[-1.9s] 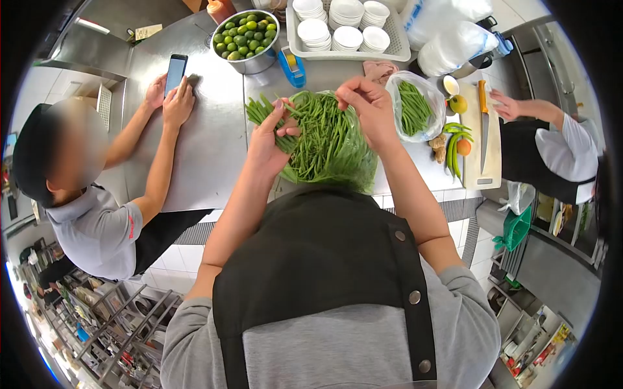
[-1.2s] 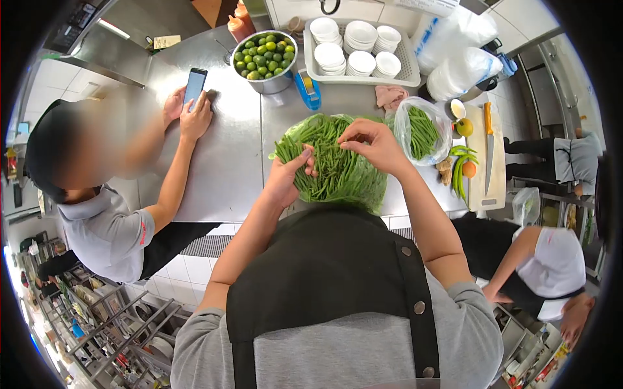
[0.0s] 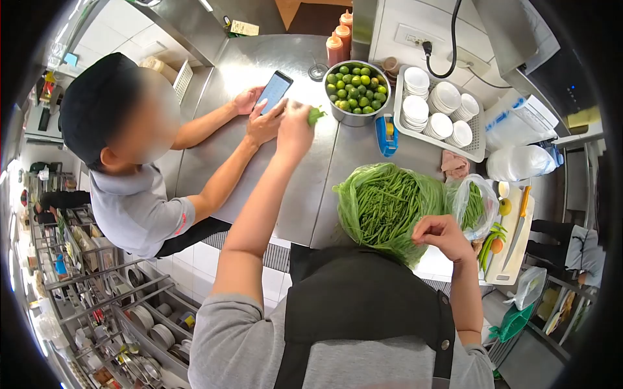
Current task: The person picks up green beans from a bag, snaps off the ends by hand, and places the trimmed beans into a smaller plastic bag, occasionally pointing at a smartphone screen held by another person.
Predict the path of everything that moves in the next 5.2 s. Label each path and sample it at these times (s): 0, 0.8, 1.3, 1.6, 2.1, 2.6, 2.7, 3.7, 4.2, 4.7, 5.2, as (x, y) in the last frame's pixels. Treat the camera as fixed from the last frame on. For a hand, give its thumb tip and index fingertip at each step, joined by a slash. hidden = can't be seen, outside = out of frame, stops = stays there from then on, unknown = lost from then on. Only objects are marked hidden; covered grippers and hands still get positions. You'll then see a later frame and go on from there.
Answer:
bunch of green beans: (313, 116) (310, 87) (331, 139) (337, 162) (350, 171) (348, 183) (348, 184) (377, 197) (376, 205) (363, 194) (344, 177)
left hand: (312, 119)/(313, 112) (302, 94)/(301, 82) (352, 130)/(356, 131) (360, 155)/(360, 154) (365, 165)/(365, 172) (367, 185)/(366, 184) (368, 185)/(367, 184) (390, 205)/(384, 205) (396, 212)/(390, 212) (384, 192)/(381, 194) (359, 174)/(359, 182)
right hand: (418, 240)/(418, 238) (393, 225)/(393, 221) (402, 204)/(402, 202) (379, 198)/(381, 194) (396, 208)/(406, 212) (382, 190)/(385, 186) (383, 190)/(386, 185) (392, 195)/(397, 195) (396, 210)/(400, 202) (393, 214)/(388, 218) (378, 239)/(382, 235)

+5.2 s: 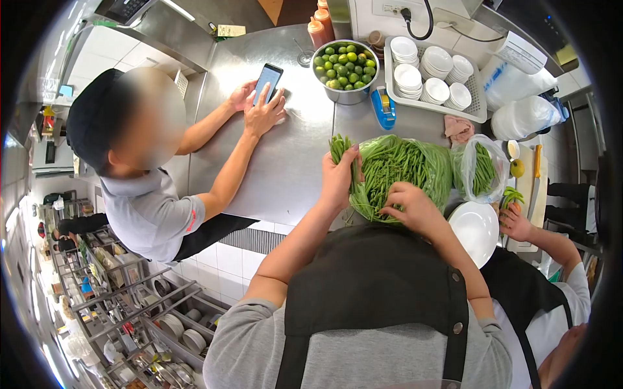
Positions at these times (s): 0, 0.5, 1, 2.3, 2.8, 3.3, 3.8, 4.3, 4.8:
bunch of green beans: (341, 152) (375, 177) (391, 187) (394, 187) (362, 159) (349, 164) (366, 177) (367, 176) (394, 167)
left hand: (356, 147)/(357, 155) (392, 178)/(390, 177) (404, 194)/(402, 192) (407, 187)/(408, 182) (384, 155)/(382, 151) (358, 146)/(360, 145) (379, 166)/(377, 172) (390, 178)/(388, 179) (415, 173)/(410, 168)
right hand: (386, 210)/(390, 206) (427, 182)/(425, 177) (429, 181)/(427, 173) (415, 177)/(420, 183) (399, 196)/(400, 197) (400, 222)/(398, 217) (433, 173)/(428, 169) (416, 160)/(412, 158) (422, 174)/(422, 170)

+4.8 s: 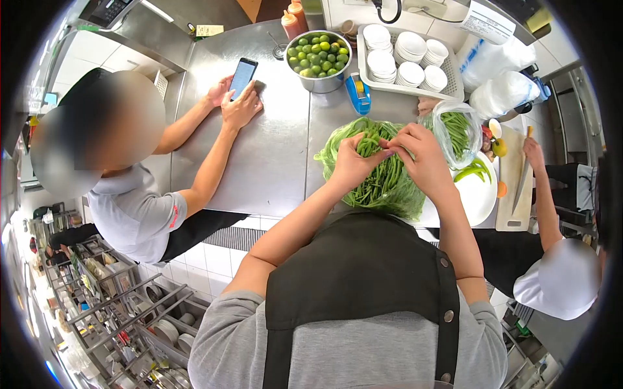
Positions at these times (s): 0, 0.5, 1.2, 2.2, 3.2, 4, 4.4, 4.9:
bunch of green beans: (368, 146) (350, 138) (318, 124) (334, 151) (372, 153) (364, 156) (346, 142) (344, 145)
left hand: (390, 150)/(385, 146) (376, 133)/(375, 133) (338, 107)/(336, 106) (343, 136)/(348, 141) (395, 160)/(391, 156) (388, 160)/(384, 157) (364, 130)/(369, 125) (365, 133)/(363, 129)
right hand: (397, 150)/(397, 146) (390, 144)/(389, 143) (387, 160)/(381, 148) (366, 159)/(376, 161) (400, 157)/(397, 152) (403, 126)/(406, 123) (396, 162)/(390, 155) (374, 156)/(371, 157)

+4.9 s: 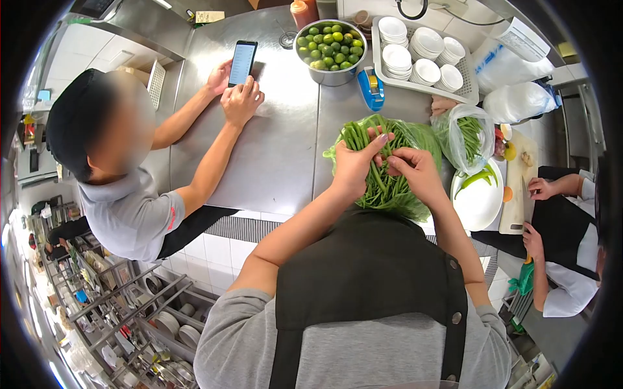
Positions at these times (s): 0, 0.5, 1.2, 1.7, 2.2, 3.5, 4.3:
bunch of green beans: (361, 148) (364, 147) (339, 137) (324, 139) (324, 144) (377, 160) (364, 149)
left hand: (384, 137)/(382, 132) (390, 138)/(389, 134) (360, 120)/(357, 115) (344, 122)/(341, 117) (349, 129)/(345, 126) (399, 168)/(394, 165) (388, 151)/(385, 147)
right hand: (390, 160)/(386, 161) (399, 159)/(398, 159) (439, 139)/(437, 140) (401, 161)/(404, 158) (385, 145)/(391, 145) (403, 158)/(404, 157) (386, 186)/(387, 178)

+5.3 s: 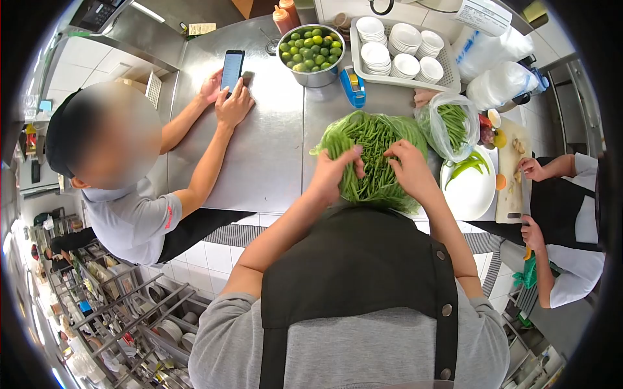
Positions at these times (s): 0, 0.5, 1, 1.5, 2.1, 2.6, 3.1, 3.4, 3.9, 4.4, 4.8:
bunch of green beans: (338, 149) (367, 176) (345, 165) (334, 157) (336, 142) (342, 152) (326, 147) (308, 141) (312, 145) (320, 146) (319, 156)
left hand: (359, 148)/(357, 153) (390, 193)/(383, 191) (368, 171)/(374, 166) (359, 158)/(361, 159) (366, 148)/(365, 142) (362, 154)/(363, 154) (344, 132)/(345, 132) (316, 119)/(317, 121) (327, 125)/(322, 128) (333, 131)/(333, 132) (322, 133)/(324, 135)
right hand: (393, 162)/(390, 156) (408, 165)/(404, 159) (404, 153)/(401, 147) (396, 148)/(402, 138) (366, 169)/(375, 162) (367, 144)/(368, 145) (371, 161)/(362, 170) (363, 162)/(358, 163) (363, 161)/(364, 164) (362, 189)/(364, 185) (387, 170)/(398, 171)

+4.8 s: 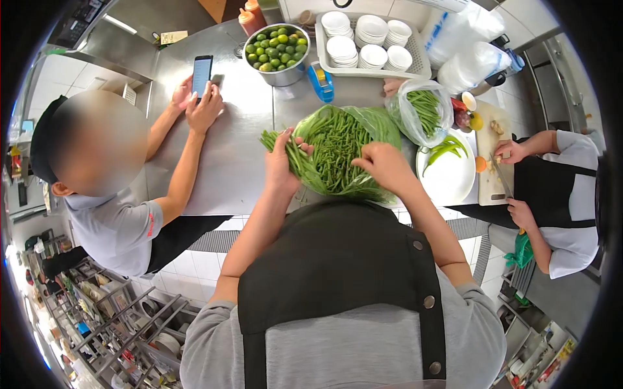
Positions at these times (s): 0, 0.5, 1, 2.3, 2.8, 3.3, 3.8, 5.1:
bunch of green beans: (287, 153) (318, 167) (333, 151) (316, 147) (312, 151) (312, 156) (320, 146) (310, 143)
left hand: (289, 130)/(291, 132) (346, 173)/(342, 170) (352, 155)/(350, 147) (325, 124)/(331, 124) (317, 128)/(321, 129) (314, 136)/(318, 139) (344, 147)/(338, 143) (333, 142)/(328, 137)
right hand: (358, 161)/(369, 161) (369, 145)/(371, 143) (364, 151)/(364, 148) (361, 148)/(358, 147) (374, 131)/(376, 130) (361, 141)/(358, 135) (354, 137)/(356, 137) (342, 169)/(339, 156)

